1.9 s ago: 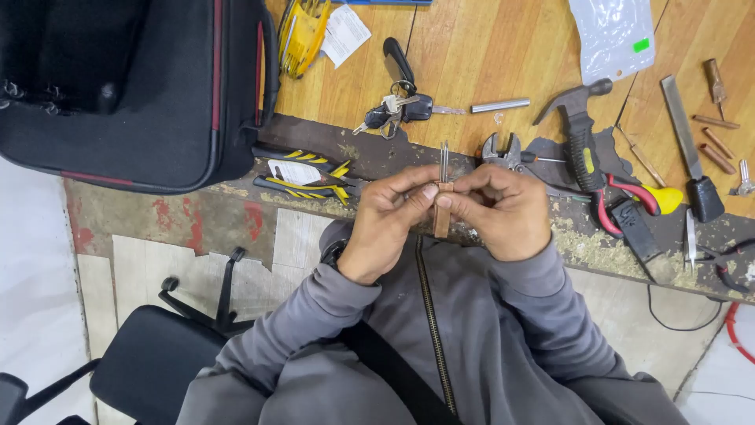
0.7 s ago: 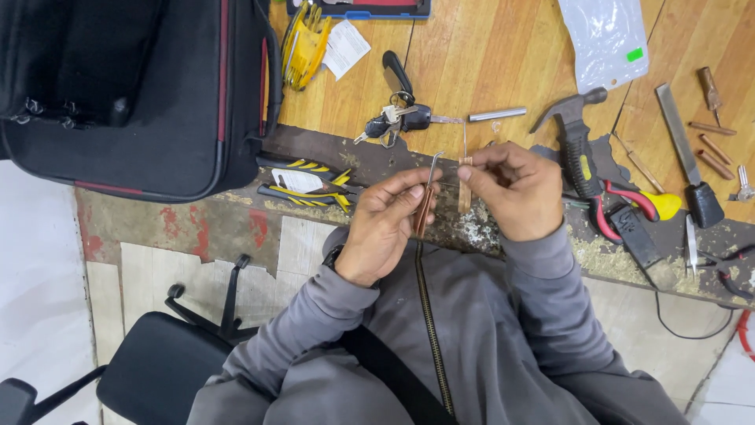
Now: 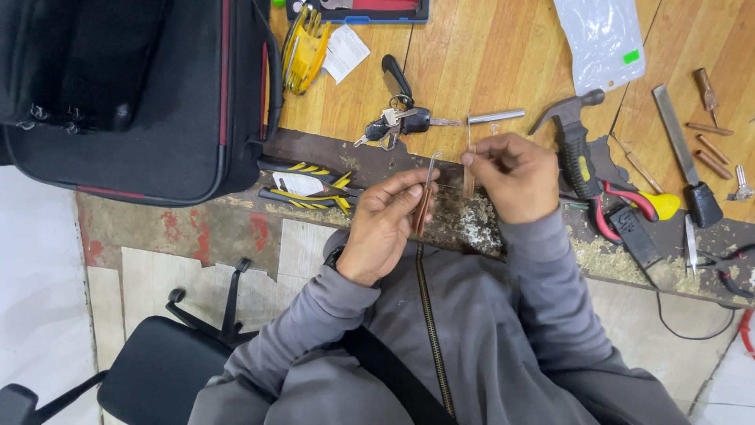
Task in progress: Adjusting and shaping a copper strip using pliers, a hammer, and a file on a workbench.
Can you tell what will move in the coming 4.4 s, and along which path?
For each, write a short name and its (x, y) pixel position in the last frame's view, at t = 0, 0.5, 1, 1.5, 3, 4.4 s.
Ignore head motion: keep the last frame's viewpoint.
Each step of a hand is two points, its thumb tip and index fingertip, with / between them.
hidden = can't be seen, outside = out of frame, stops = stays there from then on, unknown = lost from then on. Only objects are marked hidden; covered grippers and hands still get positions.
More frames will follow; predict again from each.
copper strip with bent wire tip: (422, 209) (412, 196) (415, 188) (411, 190) hidden hidden
copper strip with thin wire tip: (468, 175) (469, 133) (448, 166) (445, 163) (445, 154) (445, 154)
claw hammer with black and yellow grip: (573, 144) (573, 144) (573, 144) (573, 144) (496, 169) (479, 186)
left hand: (422, 188)/(434, 171) (415, 177)/(418, 156) (418, 178)/(412, 155) (418, 181)/(414, 160) (440, 180)/(458, 173) (444, 188)/(464, 189)
right hand: (466, 155)/(476, 148) (473, 116)/(476, 106) (446, 149)/(448, 136) (442, 147)/(451, 133) (507, 204)/(516, 148) (480, 212)/(496, 168)

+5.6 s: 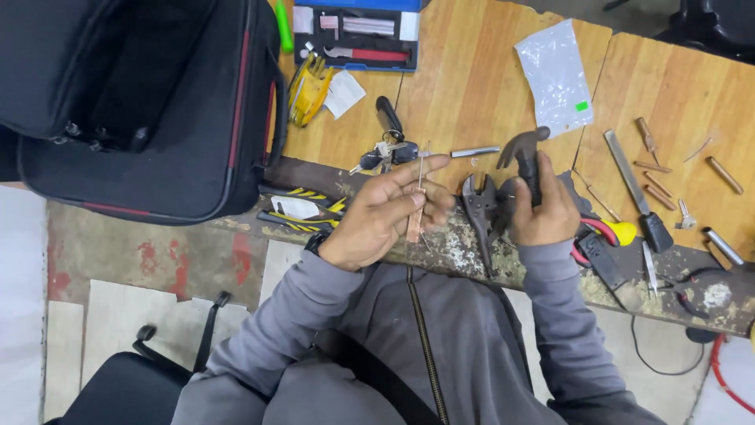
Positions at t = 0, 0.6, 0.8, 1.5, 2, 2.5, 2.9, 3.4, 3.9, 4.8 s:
copper strip with bent wire tip: (416, 215) (409, 212) (406, 207) (413, 210) (425, 230) (449, 228) (444, 226) (405, 219) (417, 215) (446, 206)
claw hammer with black and yellow grip: (528, 169) (528, 166) (526, 168) (546, 158) stops
steel locking pliers: (483, 215) (483, 215) (483, 215) (483, 215) (483, 215) (483, 215) (483, 215) (483, 215) (488, 211) (497, 290)
left hand: (423, 199)/(446, 160) (413, 190)/(429, 158) (409, 192)/(424, 162) (418, 208)/(435, 178) (432, 231)/(451, 193) (451, 236)/(471, 189) (448, 232)/(468, 189) (409, 204)/(426, 195) (391, 199)/(406, 189) (442, 207)/(437, 214)
right hand: (518, 179)/(542, 155) (512, 179)/(535, 151) (510, 181)/(534, 152) (483, 187)/(483, 167) (457, 194)/(456, 186) (475, 185)/(479, 182) (471, 184)/(475, 179) (459, 182)/(466, 159) (473, 249)/(500, 233) (525, 337)/(470, 300)

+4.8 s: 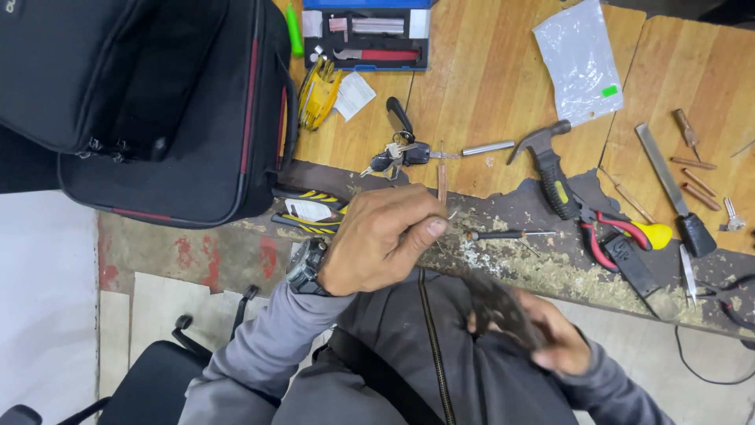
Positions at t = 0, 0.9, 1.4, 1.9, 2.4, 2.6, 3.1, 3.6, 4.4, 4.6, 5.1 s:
copper strip with bent wire tip: (446, 221) (457, 252) (461, 250) (459, 248) (431, 296) hidden hidden hidden (430, 219) (420, 217) (437, 177)
steel locking pliers: (500, 309) (496, 278) (496, 278) (492, 276) (493, 289) (491, 291) (487, 291) (483, 289) (482, 249) (486, 243) (481, 216)
left hand: (439, 223)/(438, 227) (452, 250)/(446, 256) (458, 250)/(451, 260) (455, 249)/(452, 250) (459, 261)/(494, 247) (461, 264)/(488, 248) (456, 269)/(483, 255) (456, 265)/(482, 247) (433, 223)/(442, 231) (370, 219)/(439, 216) (485, 263)/(473, 258)
right hand: (534, 357)/(479, 312) (485, 309)/(467, 288) (484, 306)/(466, 279) (479, 304)/(475, 295) (474, 317)/(475, 317) (471, 320)/(473, 321) (466, 326)/(468, 329) (464, 334)/(443, 299) (463, 286)/(486, 288) (470, 279)/(483, 284) (462, 228)/(466, 237)

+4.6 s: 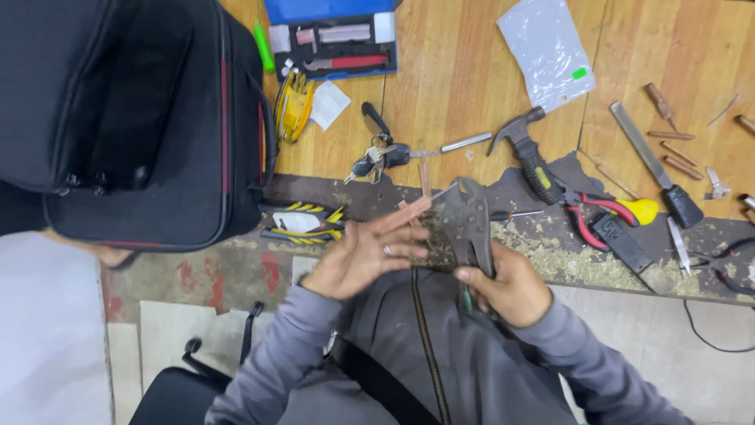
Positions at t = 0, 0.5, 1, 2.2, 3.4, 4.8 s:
copper strip with bent wire tip: (403, 215) (418, 173) (425, 181) (422, 188) (286, 81) (361, 72)
steel locking pliers: (466, 234) (461, 208) (538, 223) (521, 219) (518, 232) (428, 234)
left hand: (347, 222)/(418, 212) (473, 254)/(463, 250) (429, 206)/(423, 185) (426, 196)/(416, 194) (261, 52)/(273, 62) (354, 28)/(368, 19)
right hand: (459, 271)/(472, 274) (448, 221)/(454, 230) (544, 244)/(534, 239) (517, 237)/(533, 239) (486, 260)/(544, 213) (459, 312)/(390, 241)

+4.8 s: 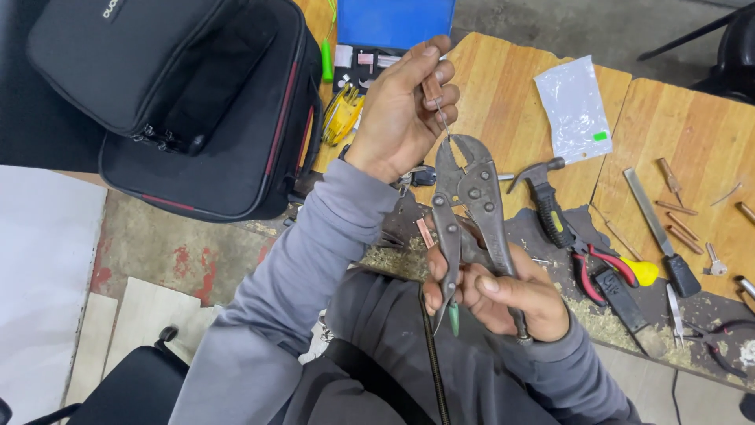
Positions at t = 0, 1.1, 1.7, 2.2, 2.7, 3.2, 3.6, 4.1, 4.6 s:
steel locking pliers: (471, 218) (475, 212) (470, 212) (461, 208) stops
left hand: (435, 50)/(447, 46) (436, 51)/(459, 65) (439, 65)/(443, 88) (422, 51)/(430, 82) (418, 49)/(428, 79) (420, 47)/(429, 79) (421, 53)/(429, 82) (426, 55)/(434, 86) (422, 58)/(436, 91)
right hand: (490, 282)/(432, 224) (481, 267)/(433, 222) (467, 263)/(430, 220) (473, 259)/(424, 217) (459, 258)/(423, 222) (454, 258)/(423, 226) (451, 257)/(423, 224) (448, 254)/(432, 245) (441, 248)/(440, 254)

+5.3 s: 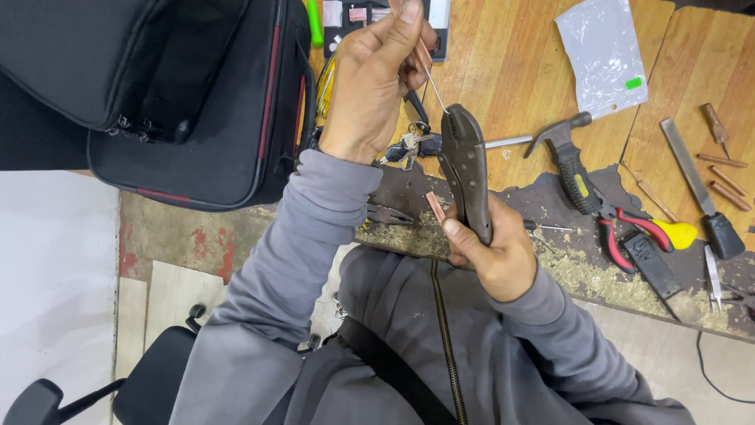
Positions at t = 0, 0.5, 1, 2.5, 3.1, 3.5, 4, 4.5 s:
copper strip with bent wire tip: (420, 48) (417, 53) (391, 42) (392, 173) (435, 183) (445, 194) stops
copper strip with thin wire tip: hidden hidden hidden (456, 176) (455, 186) (452, 196) stops
steel locking pliers: (466, 177) (463, 176) (462, 184) (502, 187) hidden hidden hidden hidden
left hand: (416, 8)/(431, 50) (414, 11)/(428, 54) outside/(408, 21) (388, 156)/(386, 165) (435, 173)/(429, 169) (445, 180)/(442, 175) stops
right hand: (448, 223)/(453, 226) (447, 215)/(452, 208) (469, 230)/(432, 202) (468, 200)/(481, 192) (460, 175)/(463, 175) (460, 184)/(462, 180) stops

